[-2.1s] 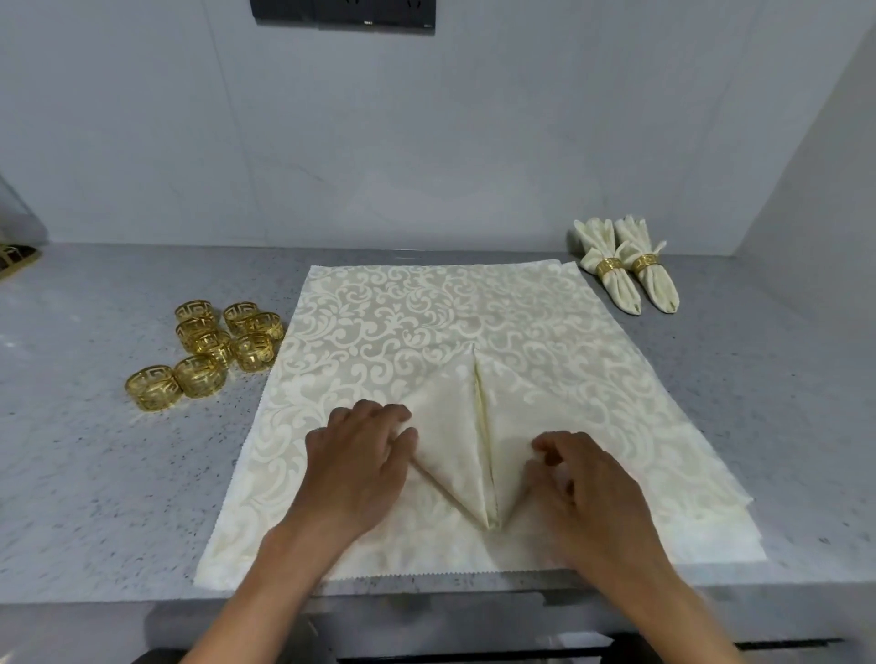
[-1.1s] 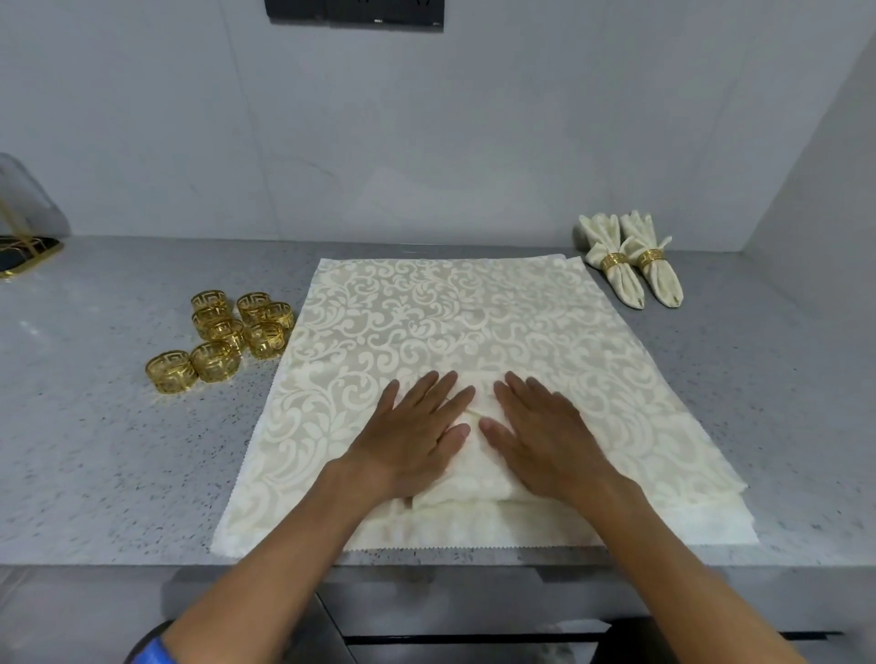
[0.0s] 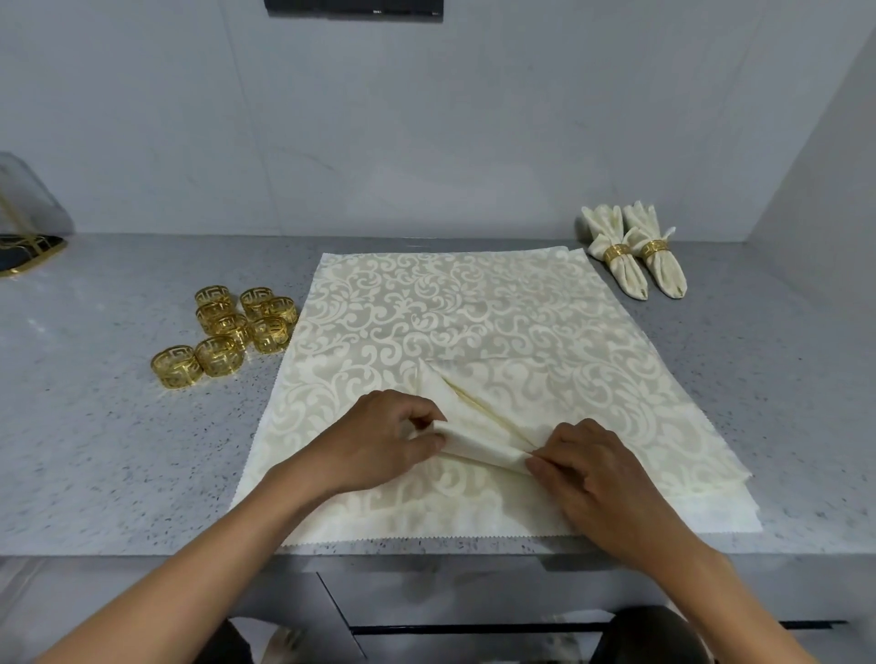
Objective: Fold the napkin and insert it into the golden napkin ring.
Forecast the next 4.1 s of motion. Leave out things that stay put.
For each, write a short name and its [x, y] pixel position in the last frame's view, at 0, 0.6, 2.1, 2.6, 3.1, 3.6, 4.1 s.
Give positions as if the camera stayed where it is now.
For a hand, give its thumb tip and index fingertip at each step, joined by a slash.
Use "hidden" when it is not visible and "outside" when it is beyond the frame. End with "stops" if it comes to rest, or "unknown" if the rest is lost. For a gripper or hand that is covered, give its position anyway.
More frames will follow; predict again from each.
cream patterned napkin: [490, 418] [495, 419] [479, 457] [493, 462] [498, 455] [489, 448] [495, 437]
left hand: [446, 432]/[428, 442] [454, 403]/[461, 412] [460, 463]/[482, 456] [463, 457]/[470, 435] [469, 448]/[474, 441] [469, 493]/[469, 441] [453, 450]/[447, 456]
right hand: [531, 458]/[528, 471] [535, 482]/[518, 462] [424, 529]/[425, 511] [555, 473]/[551, 471] [539, 445]/[528, 445] [533, 446]/[524, 439] [556, 439]/[534, 438]

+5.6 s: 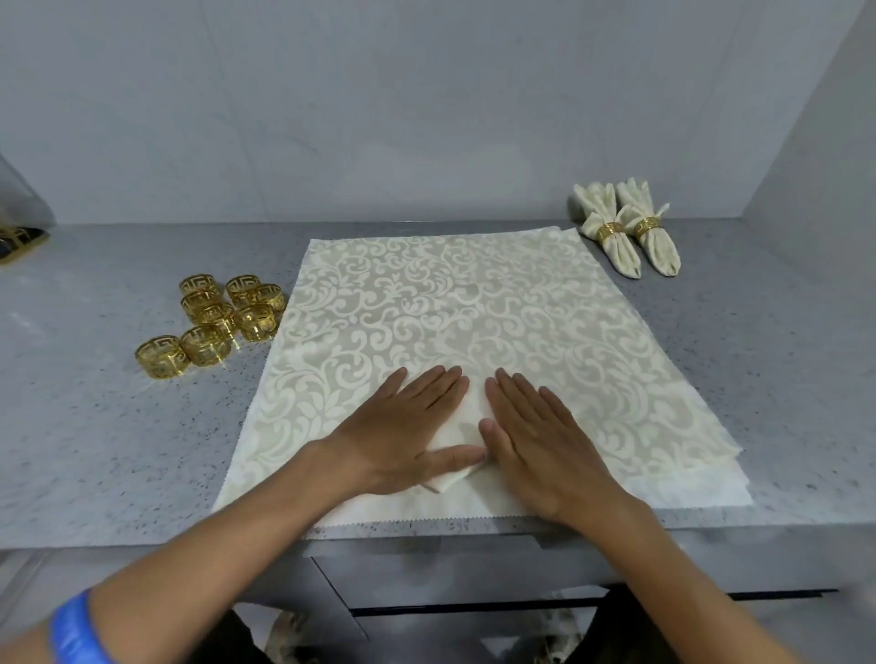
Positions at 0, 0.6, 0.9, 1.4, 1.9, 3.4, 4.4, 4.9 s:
cream patterned napkin: [465, 431] [465, 431] [478, 435] [487, 423] [468, 393] [439, 400] [468, 411] [455, 398]
golden napkin ring: [205, 345] [205, 345] [205, 345] [205, 345] [205, 345] [201, 344] [459, 363] [474, 367]
left hand: [476, 450]/[466, 373] [470, 449]/[461, 374] [479, 465]/[469, 432] [467, 433]/[468, 414] [449, 391]/[449, 379] [200, 351]/[199, 351] [450, 387]/[456, 395] [471, 407]/[472, 360]
right hand: [484, 418]/[487, 371] [514, 450]/[487, 412] [514, 443]/[492, 424] [534, 411]/[519, 415] [539, 396]/[528, 383] [454, 468]/[442, 400] [483, 421]/[476, 385] [466, 386]/[471, 352]

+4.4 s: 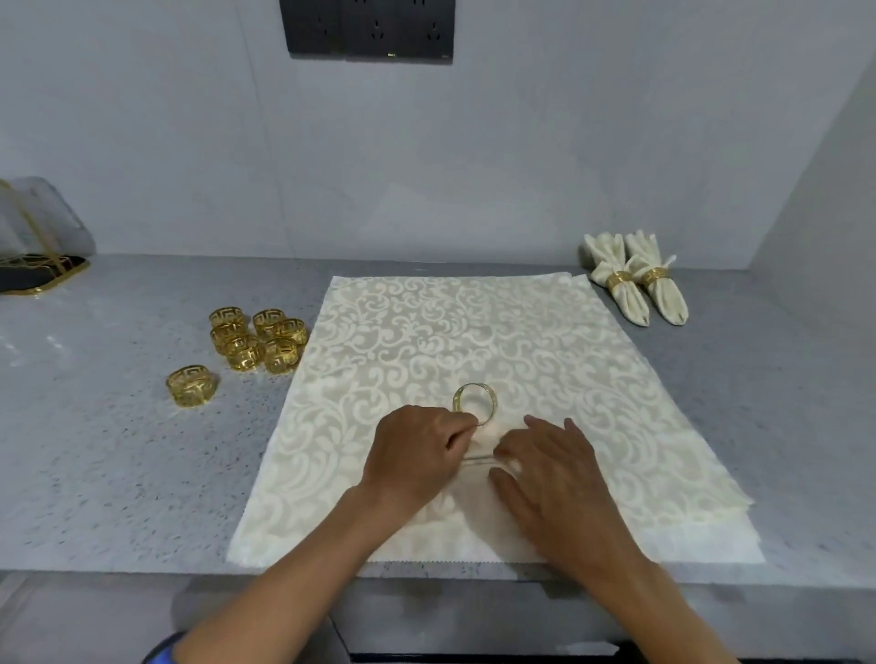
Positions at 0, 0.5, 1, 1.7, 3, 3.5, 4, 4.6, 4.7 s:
cream patterned napkin: [482, 452] [470, 439] [518, 442] [497, 431] [510, 451] [489, 448] [494, 459] [484, 444] [486, 443]
golden napkin ring: [474, 404] [491, 408] [611, 445] [520, 435] [492, 443] [492, 437] [489, 432] [485, 418] [486, 416]
left hand: [465, 427]/[470, 435] [485, 449]/[487, 402] [471, 439]/[488, 413] [468, 439]/[474, 430] [479, 441]/[481, 432] [459, 460]/[476, 399] [485, 461]/[486, 384] [469, 436]/[473, 415] [469, 435]/[472, 418]
right hand: [497, 464]/[490, 427] [481, 427]/[487, 395] [596, 464]/[585, 427] [519, 459]/[516, 425] [540, 455]/[537, 456] [489, 496]/[501, 513] [494, 457]/[487, 383] [498, 441]/[504, 418] [504, 436]/[504, 425]

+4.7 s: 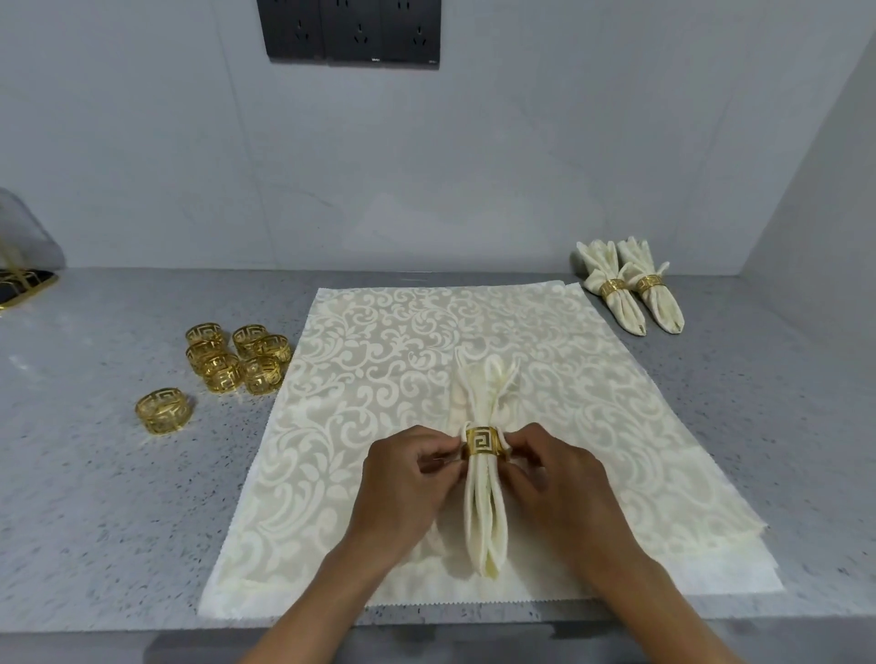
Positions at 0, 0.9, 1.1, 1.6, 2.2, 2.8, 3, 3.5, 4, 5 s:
cream patterned napkin: [483, 468] [488, 464] [489, 452] [541, 407] [712, 273] [684, 278] stops
golden napkin ring: [483, 441] [487, 441] [487, 441] [553, 421] [713, 279] [684, 281] stops
cream patterned napkin: [460, 400] [460, 400] [460, 400] [460, 400] [460, 400] [460, 400] [460, 400] [460, 400] [473, 395] [475, 435]
left hand: [466, 460]/[468, 441] [423, 386]/[435, 377] [419, 448]/[409, 402] [487, 477]/[496, 463] [575, 322]/[573, 319] [570, 326]/[569, 320] [567, 324]/[571, 322] [436, 566]/[433, 531] [425, 510]/[413, 477] [284, 454]/[290, 462]
right hand: [503, 461]/[502, 448] [547, 386]/[539, 384] [535, 416]/[555, 429] [569, 425]/[601, 458] [730, 284]/[733, 302] [700, 307]/[712, 319] [641, 356]/[638, 357] [539, 532]/[530, 506] [590, 463]/[586, 468] [677, 468]/[714, 456]

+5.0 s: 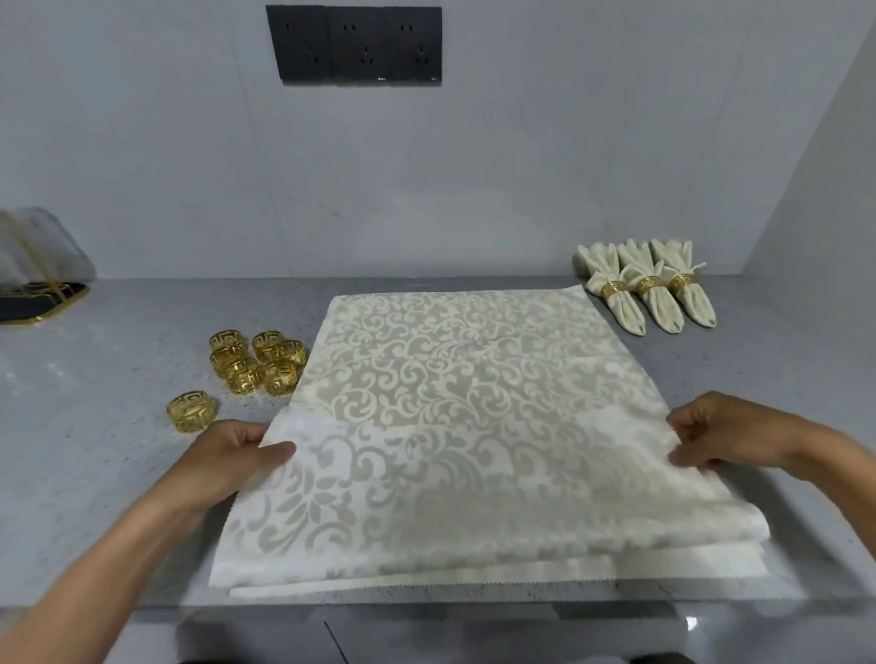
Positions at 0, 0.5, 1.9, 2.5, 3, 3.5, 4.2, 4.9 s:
cream patterned napkin: [476, 431] [476, 416] [479, 415] [479, 415] [480, 412] [483, 413] [500, 430] [499, 431]
left hand: [301, 449]/[307, 457] [304, 417]/[305, 400] [421, 503]/[406, 439] [369, 492]/[343, 442] [350, 377]/[365, 355] [346, 362]/[348, 348] [304, 520]/[313, 498] [266, 534]/[269, 514]
right hand: [669, 461]/[703, 449] [654, 394]/[672, 408] [474, 482]/[479, 449] [441, 469]/[447, 421] [429, 482]/[423, 452] [417, 463]/[428, 417] [472, 443]/[462, 438] [463, 455]/[457, 459]

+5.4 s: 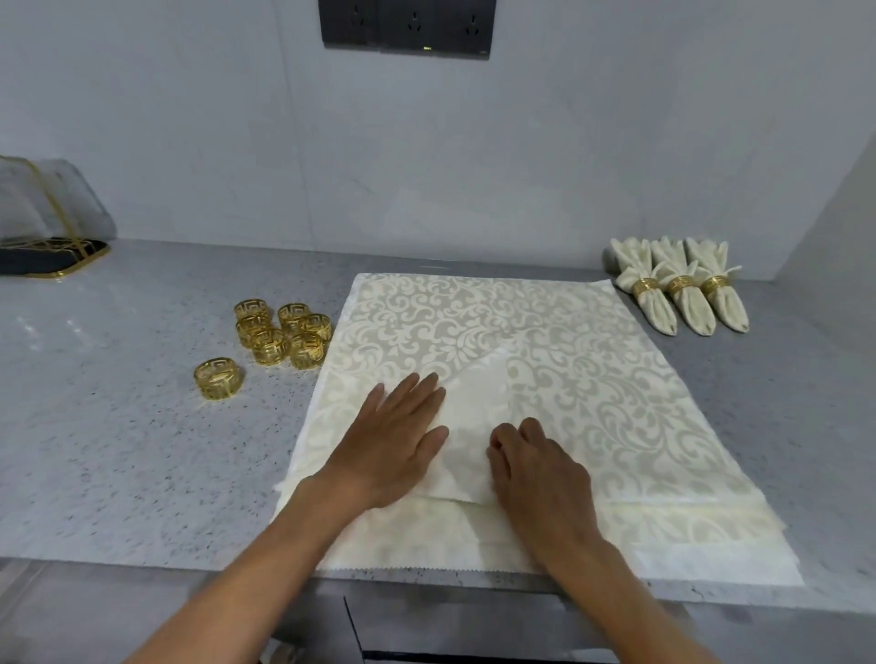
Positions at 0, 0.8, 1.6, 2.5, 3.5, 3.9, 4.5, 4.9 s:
cream patterned napkin: [527, 418] [527, 418] [532, 420] [525, 435] [534, 419] [525, 431] [513, 426] [529, 450]
left hand: [442, 427]/[444, 382] [465, 457]/[442, 385] [470, 455]/[446, 383] [532, 497]/[526, 462] [543, 493]/[540, 501] [534, 500]/[543, 445] [496, 514]/[507, 515] [545, 586]/[558, 566]
right hand: [495, 445]/[502, 453] [525, 350]/[533, 327] [649, 374]/[677, 377] [563, 481]/[552, 483] [631, 381]/[629, 383] [555, 493]/[541, 494] [532, 387]/[530, 362] [587, 460]/[571, 456]

